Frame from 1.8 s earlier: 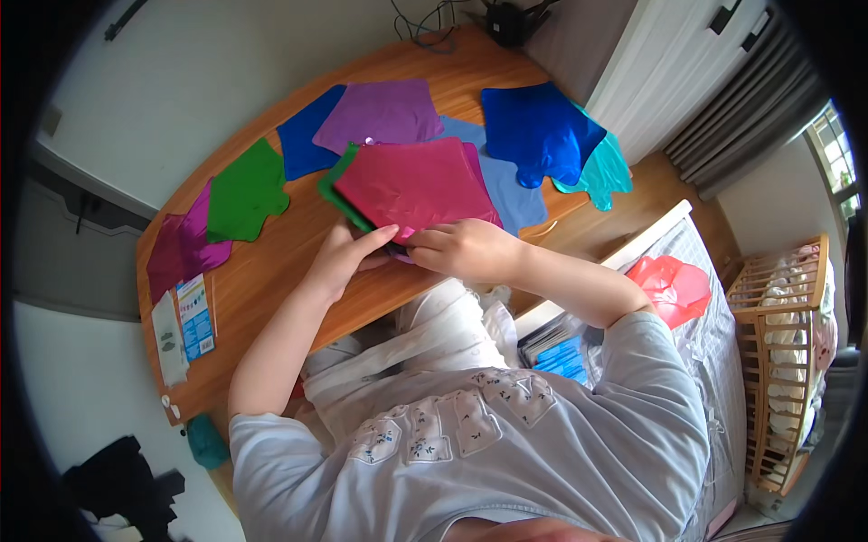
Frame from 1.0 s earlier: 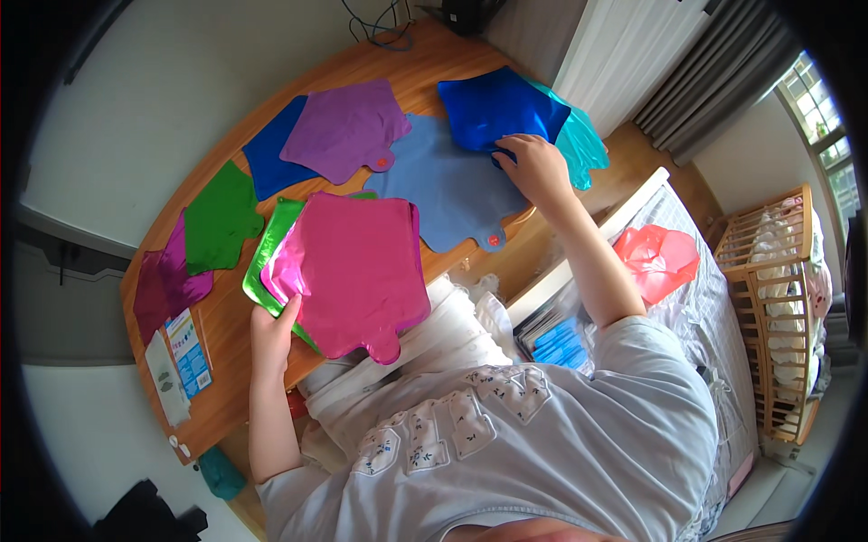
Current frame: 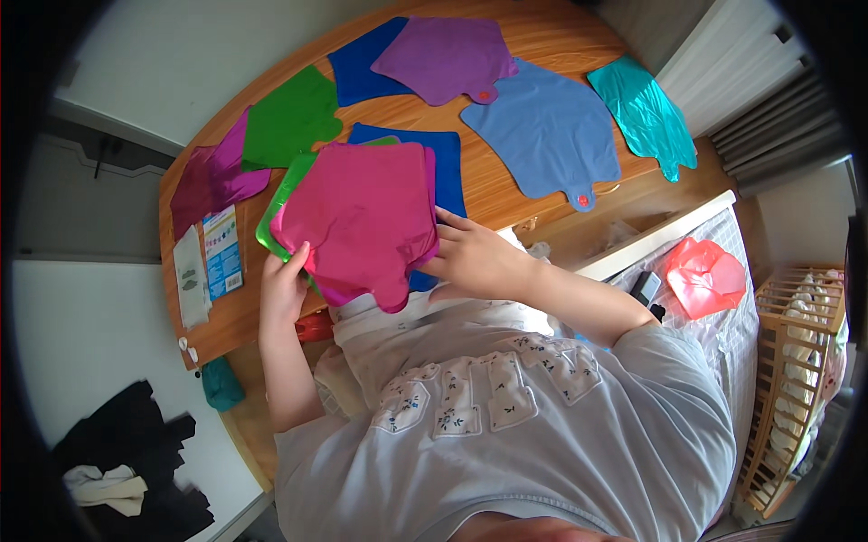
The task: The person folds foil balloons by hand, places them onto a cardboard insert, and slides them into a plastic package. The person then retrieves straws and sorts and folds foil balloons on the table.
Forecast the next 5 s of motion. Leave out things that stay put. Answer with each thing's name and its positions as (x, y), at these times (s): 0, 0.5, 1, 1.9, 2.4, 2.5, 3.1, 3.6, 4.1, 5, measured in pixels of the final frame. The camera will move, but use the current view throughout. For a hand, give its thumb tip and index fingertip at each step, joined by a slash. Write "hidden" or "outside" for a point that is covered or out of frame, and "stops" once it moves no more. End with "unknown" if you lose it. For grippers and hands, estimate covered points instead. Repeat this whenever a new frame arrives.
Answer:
stack of pink, purple and green foil balloons: (357, 221) (386, 219) (340, 149) (377, 246) stops
dark blue foil balloon: (427, 160) (463, 174) (341, 220) stops
light blue foil balloon: (545, 131) (545, 131) (545, 131) (545, 131) (554, 145) (548, 150) (625, 180) (732, 104) (648, 104) (626, 69)
light blue foil balloon: hidden hidden hidden hidden hidden hidden (568, 215) (565, 210) (575, 200) (572, 153)
left hand: (301, 242)/(303, 223) (333, 238)/(335, 222) (341, 357)/(271, 360) (399, 293)/(386, 254) (551, 218)/(556, 189) (552, 216)/(555, 192) (529, 240)/(529, 228) (512, 215)/(514, 209) (544, 248)/(550, 249) (539, 207)/(541, 193)
right hand: (434, 279)/(422, 262) (468, 266)/(454, 260) (426, 218)/(424, 201) (539, 205)/(537, 178) (574, 204)/(581, 195) (580, 206)/(589, 199) (687, 135)/(694, 130) (728, 121)/(726, 103) (642, 161)/(638, 148) (667, 141)/(673, 135)

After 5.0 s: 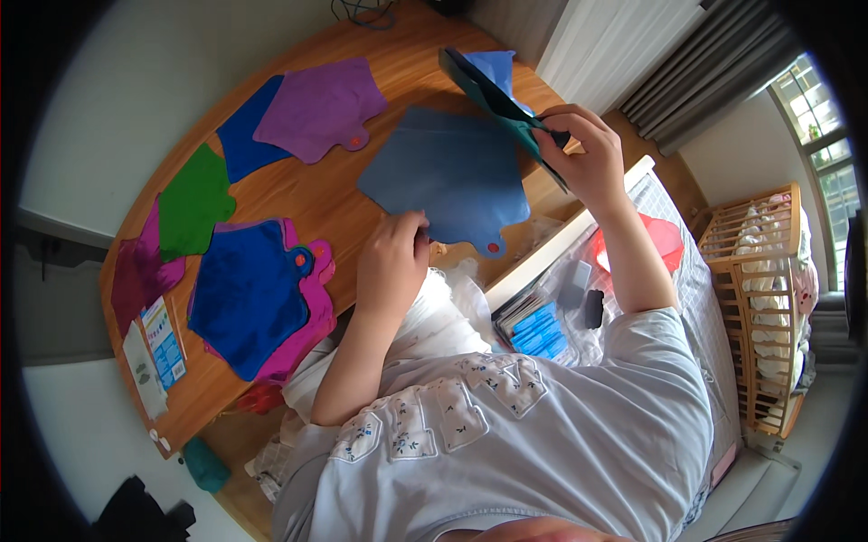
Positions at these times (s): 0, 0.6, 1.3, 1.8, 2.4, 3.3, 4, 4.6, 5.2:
stack of pink, purple and green foil balloons: (290, 314) (290, 314) (290, 314) (290, 314) (290, 314) (271, 300) stops
light blue foil balloon: (491, 72) (436, 128) (736, 45) (666, 21) (244, 312) (263, 303) stops
light blue foil balloon: (448, 176) (460, 218) (460, 218) (391, 152) (419, 156) stops
teal foil balloon: (505, 115) (448, 170) (685, 80) (558, 54) (225, 383) hidden hidden hidden hidden
teal foil balloon: hidden (474, 187) (492, 146) (476, 104) (478, 111) stops
left hand: (426, 240)/(424, 226) (456, 206)/(452, 198) (471, 191)/(473, 188) (486, 169)/(468, 140) (292, 428)/(284, 415) (227, 344)/(199, 294) (223, 343)/(209, 309) (215, 333)/(212, 319) (220, 338)/(211, 311)
right hand: (540, 135)/(545, 128) (512, 171)/(516, 159) (759, 87)/(759, 76) (668, 88)/(662, 73) (334, 334)/(301, 334) (345, 279)/(304, 229) (351, 276)/(317, 246) (348, 272)/(317, 246) (343, 261)/(316, 228)

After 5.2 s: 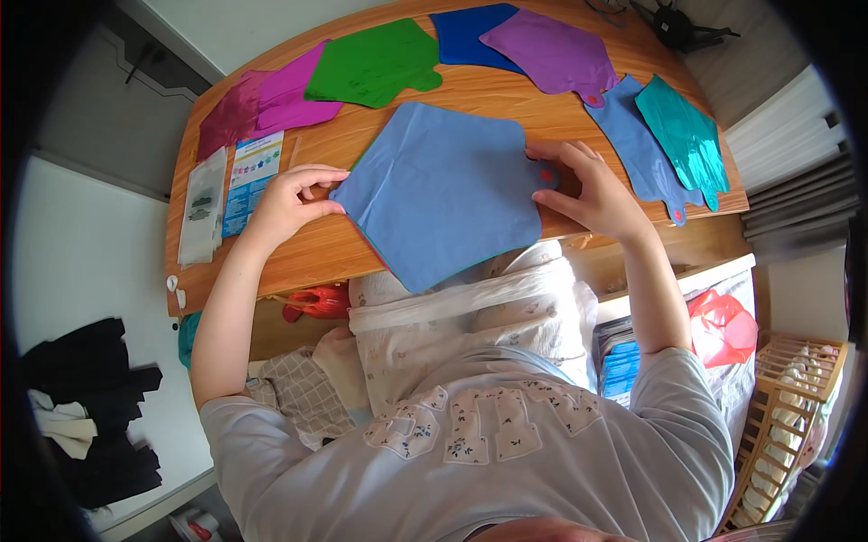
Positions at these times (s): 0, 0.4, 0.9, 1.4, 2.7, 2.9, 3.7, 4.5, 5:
left hand: (336, 210)/(344, 174) (303, 289)/(293, 259) (374, 448)/(345, 449) (370, 444)/(341, 445) (374, 333)/(356, 328) (385, 282)/(350, 264) (342, 202)/(348, 170) (327, 203)/(337, 179) (387, 296)/(399, 244)
right hand: (546, 195)/(538, 148) (556, 199)/(542, 155) (572, 169)/(557, 132) (578, 162)/(565, 130) (569, 152)/(552, 123) (574, 151)/(558, 121) (552, 192)/(540, 134) (545, 198)/(533, 136) (524, 222)/(504, 211)

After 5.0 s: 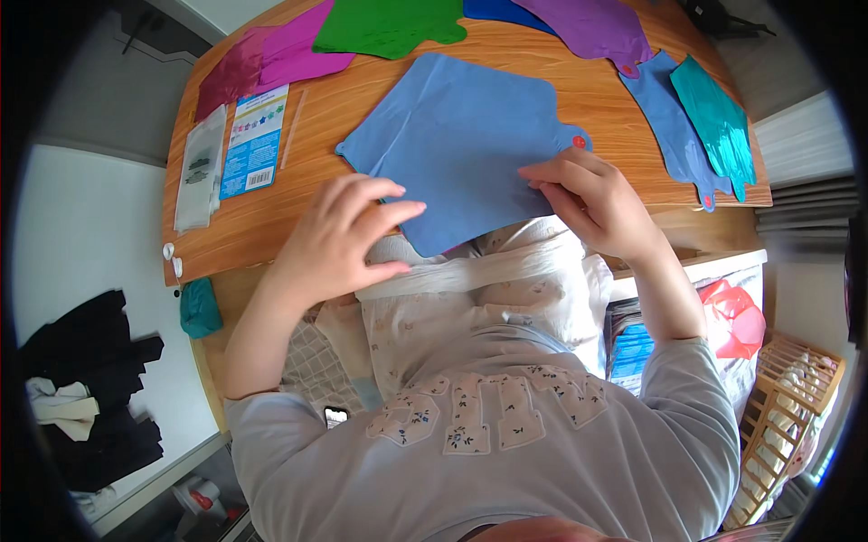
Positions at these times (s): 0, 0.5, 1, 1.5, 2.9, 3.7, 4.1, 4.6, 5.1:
stack of pink, purple and green foil balloons: (461, 152) (458, 151) (451, 142) (446, 135) (466, 137) (448, 133) (445, 135) (464, 134) (451, 135)
light blue foil balloon: (461, 146) (454, 135) (444, 111) (438, 108) (459, 108) (435, 106) (430, 110) (460, 106) (439, 105)
left hand: (400, 262)/(417, 204) (424, 214)/(422, 204) (411, 164)/(406, 159) (486, 242)/(476, 179) (481, 235)/(480, 177) (485, 239)/(479, 178) (489, 244)/(477, 183) (494, 243)/(480, 174) (485, 250)/(466, 174)
right hand: (557, 190)/(535, 176) (543, 204)/(531, 174) (534, 163)/(520, 149) (527, 161)/(516, 153) (565, 201)/(558, 166) (534, 214)/(530, 166) (541, 207)/(538, 174) (546, 203)/(544, 166) (547, 202)/(544, 168)

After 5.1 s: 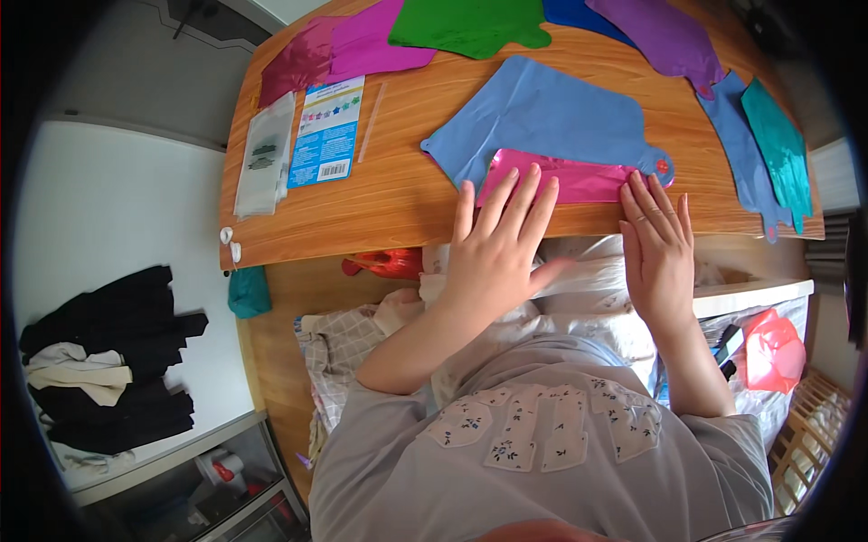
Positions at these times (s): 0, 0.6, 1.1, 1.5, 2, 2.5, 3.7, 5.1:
light blue foil balloon: (540, 115) (528, 116) (532, 106) (457, 156) (456, 158) (446, 152) (441, 148) (634, 154)
left hand: (564, 264)/(554, 186) (567, 266)/(552, 189) (566, 274)/(553, 187) (565, 282)/(551, 188) (547, 260)/(519, 222) (519, 200)/(502, 187) (532, 181)/(521, 125) (529, 183)/(514, 128)
right hand: (629, 221)/(628, 186) (539, 85)/(537, 59) (555, 63)/(537, 51) (585, 186)/(557, 170) (589, 194)/(559, 177) (594, 197)/(563, 183) (584, 199)/(556, 179) (550, 233)/(548, 186)

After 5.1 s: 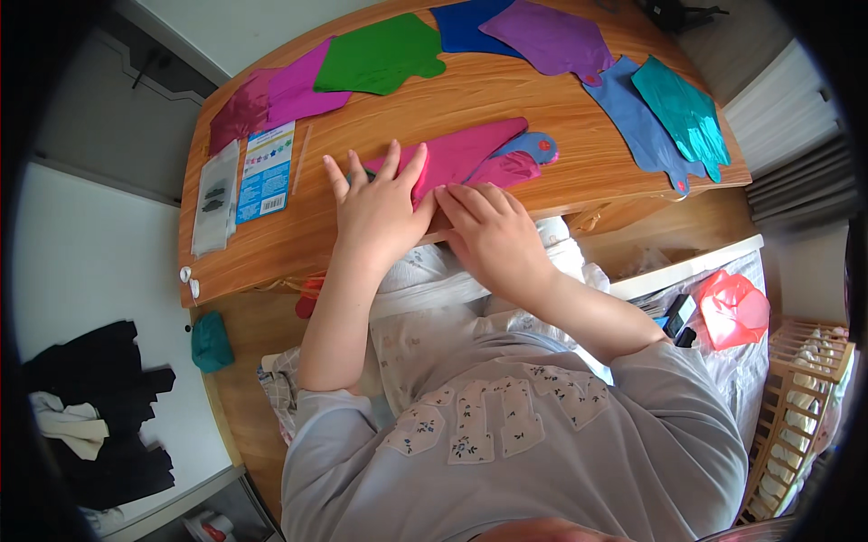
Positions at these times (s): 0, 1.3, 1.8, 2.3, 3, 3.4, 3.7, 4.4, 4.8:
stack of pink, purple and green foil balloons: (450, 159) (457, 236) (456, 223) (442, 239) (434, 236) (444, 242) (447, 253) (473, 252) (429, 212)
light blue foil balloon: (522, 146) (447, 184) (451, 180) (438, 204) (427, 189) (438, 196) (438, 204) (459, 183) (473, 169)
left hand: (435, 190)/(418, 147) (444, 281)/(440, 263) (431, 267)/(416, 259) (419, 252)/(443, 238) (387, 249)/(429, 221) (405, 252)/(425, 236) (396, 247)/(410, 242) (445, 282)/(513, 289) (428, 250)/(407, 223)
right hand: (458, 229)/(447, 188) (495, 264)/(492, 254) (495, 246)/(518, 233) (491, 268)/(505, 248) (493, 261)/(501, 239) (478, 218)/(478, 224) (484, 222)/(485, 236) (486, 209)/(476, 209) (479, 234)/(477, 197)

